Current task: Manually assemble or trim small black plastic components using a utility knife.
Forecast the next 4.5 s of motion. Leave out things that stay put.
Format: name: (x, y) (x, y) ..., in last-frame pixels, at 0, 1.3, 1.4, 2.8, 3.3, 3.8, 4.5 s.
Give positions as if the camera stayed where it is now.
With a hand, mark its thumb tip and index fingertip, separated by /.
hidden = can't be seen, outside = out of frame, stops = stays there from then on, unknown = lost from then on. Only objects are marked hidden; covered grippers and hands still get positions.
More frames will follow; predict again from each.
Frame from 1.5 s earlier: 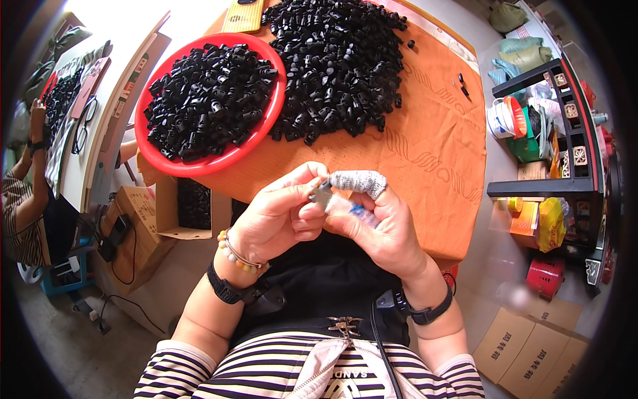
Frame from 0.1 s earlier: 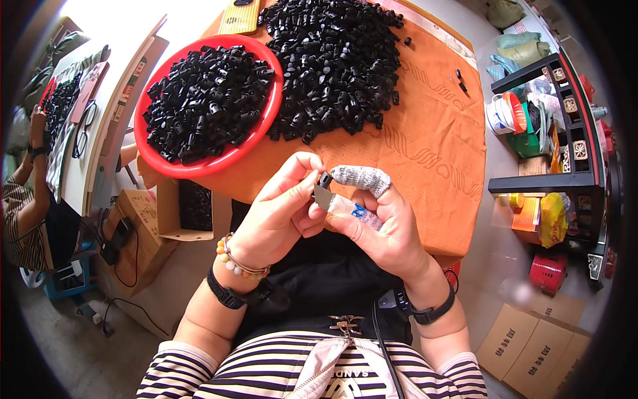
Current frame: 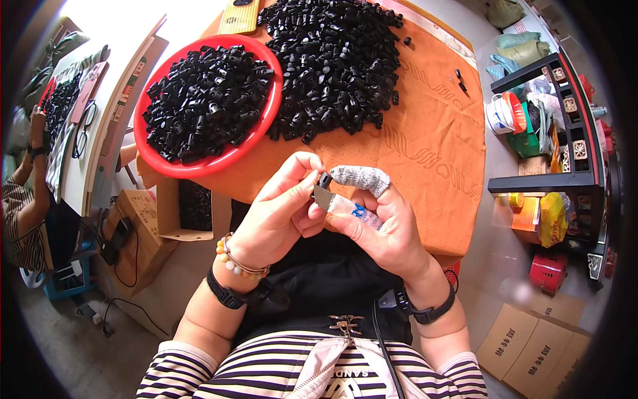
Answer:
utility knife with taped handle: (346, 208) (349, 172) (349, 171) (322, 133) (336, 159) (341, 176) (334, 191)
small black plastic component: (324, 182) (326, 191) (322, 195) hidden hidden hidden hidden
small black plastic component: hidden hidden hidden hidden (314, 166) (305, 170) (308, 187)
left hand: (311, 173)/(320, 174) (316, 180)/(327, 177) (316, 182)/(326, 178) (291, 160)/(300, 156) (304, 158)/(316, 154) (294, 156)/(308, 156) (305, 161)/(314, 166)
right hand: (340, 214)/(338, 178) (335, 182)/(345, 140) (336, 181)/(346, 139) (316, 144)/(332, 99) (319, 181)/(344, 119) (338, 184)/(348, 138) (328, 195)/(324, 169)

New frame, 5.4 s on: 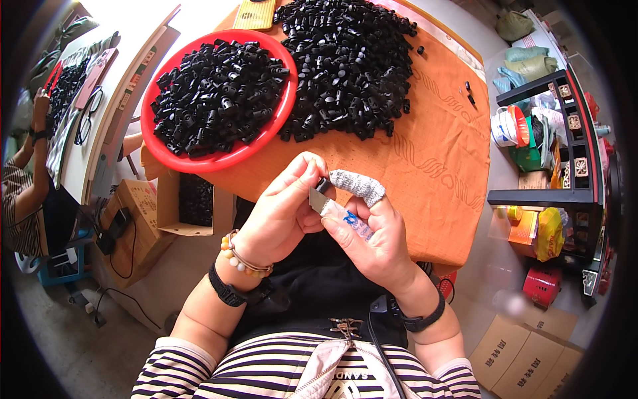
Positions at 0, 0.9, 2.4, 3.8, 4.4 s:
small black plastic component: (322, 187) (316, 199) (315, 195) (321, 192) (320, 192)

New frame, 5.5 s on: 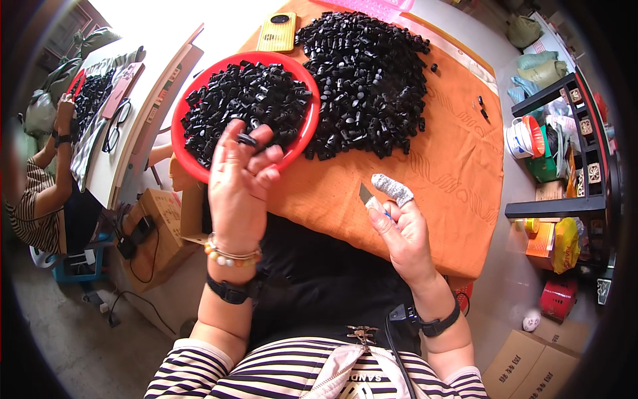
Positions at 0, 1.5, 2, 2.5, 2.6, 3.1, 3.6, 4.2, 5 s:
utility knife with taped handle: (375, 205) (381, 199) (414, 150) (401, 138) (403, 141) (407, 184) (396, 201) (381, 218) (378, 218)
small black plastic component: hidden hidden hidden hidden hidden (387, 184) (372, 196) (367, 192) (366, 194)
right hand: (372, 212)/(377, 182) (374, 204)/(383, 174) (408, 158)/(433, 130) (399, 150)/(421, 114) (401, 152)/(426, 116) (393, 199)/(426, 141) (378, 211)/(411, 151) (371, 222)/(382, 184) (372, 222)/(377, 193)

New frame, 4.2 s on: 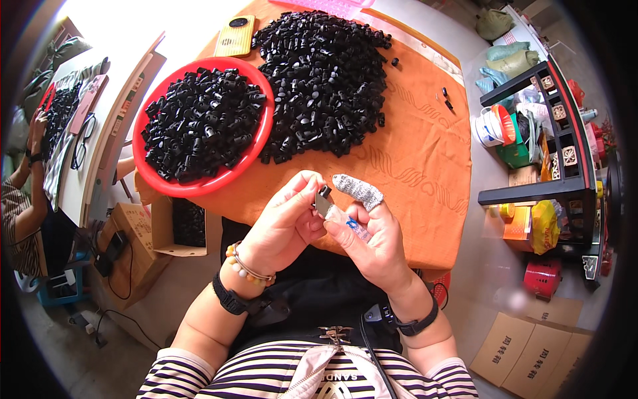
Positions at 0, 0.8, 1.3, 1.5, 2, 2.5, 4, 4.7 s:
utility knife with taped handle: (341, 218) (338, 219) (344, 213) (340, 221) (340, 220) (339, 219) (357, 184) (361, 163)
left hand: (313, 182)/(321, 185) (314, 186)/(322, 187) (314, 186)/(321, 191) (311, 186)/(320, 187) (312, 189)/(318, 188) (309, 191)/(315, 188) (315, 189)/(320, 189) (185, 143)/(195, 123)
right hand: (331, 223)/(340, 184) (331, 224)/(335, 193) (334, 219)/(339, 189) (332, 226)/(337, 194) (331, 226)/(337, 193) (332, 224)/(334, 193) (359, 192)/(357, 168) (343, 167)/(359, 138)

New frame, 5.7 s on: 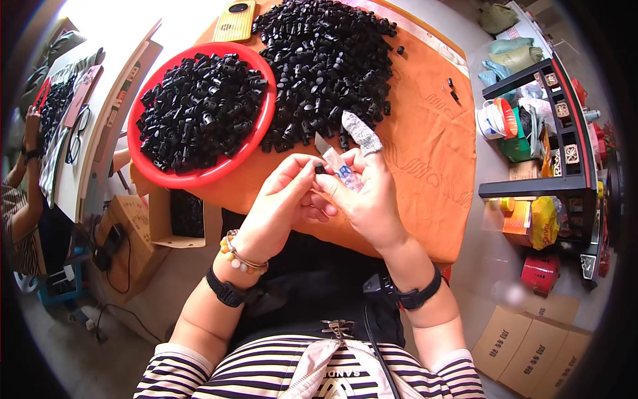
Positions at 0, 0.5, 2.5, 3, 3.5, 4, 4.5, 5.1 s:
utility knife with taped handle: (337, 164) (344, 172) (342, 219) stops
small black plastic component: (320, 171) (318, 184) (321, 195) stops
left hand: (311, 168)/(321, 168) (310, 169)/(325, 174) (314, 178)/(323, 184) stops
right hand: (325, 172)/(348, 124) (328, 186)/(349, 132) (334, 223)/(335, 187) (336, 217)/(338, 182) (334, 223)/(334, 188) (339, 220)/(339, 184) (338, 227)/(335, 188) (340, 220)/(333, 188)

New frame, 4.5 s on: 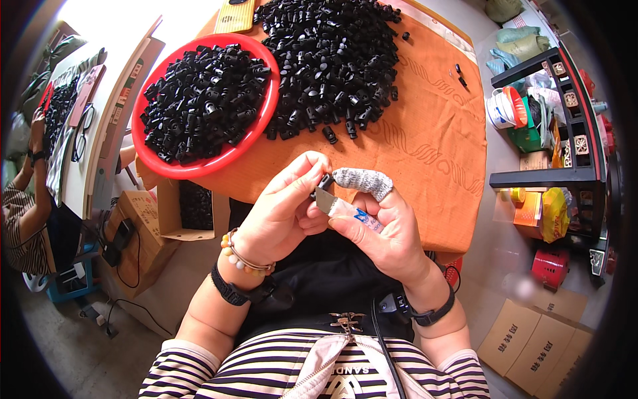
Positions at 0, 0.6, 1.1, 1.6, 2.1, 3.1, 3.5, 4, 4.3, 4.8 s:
utility knife with taped handle: (346, 210) (350, 208) (352, 175) (349, 168) (380, 138) (351, 167) (358, 178) (348, 198) (348, 200) (353, 193)
small black plastic component: (324, 185) (324, 183) (330, 187) (329, 195) (245, 122) hidden hidden hidden hidden hidden
small black plastic component: (351, 130) (351, 130) (351, 130) (351, 130) (351, 130) (338, 170) (320, 166) (329, 171) (330, 174) (323, 187)
left hand: (318, 167)/(327, 169) (317, 165)/(326, 174) (323, 166)/(333, 177) (327, 170)/(335, 177) (233, 134)/(239, 112) (327, 162)/(335, 156) (310, 162)/(325, 153) (315, 166)/(326, 159) (317, 166)/(327, 166) (317, 168)/(327, 172)
right hand: (343, 219)/(339, 179) (345, 212)/(338, 179) (351, 191)/(356, 147) (334, 180)/(346, 134) (357, 146)/(379, 112) (338, 177)/(366, 122) (353, 192)/(357, 150) (343, 203)/(344, 160) (344, 202)/(343, 166) (345, 199)/(345, 165)

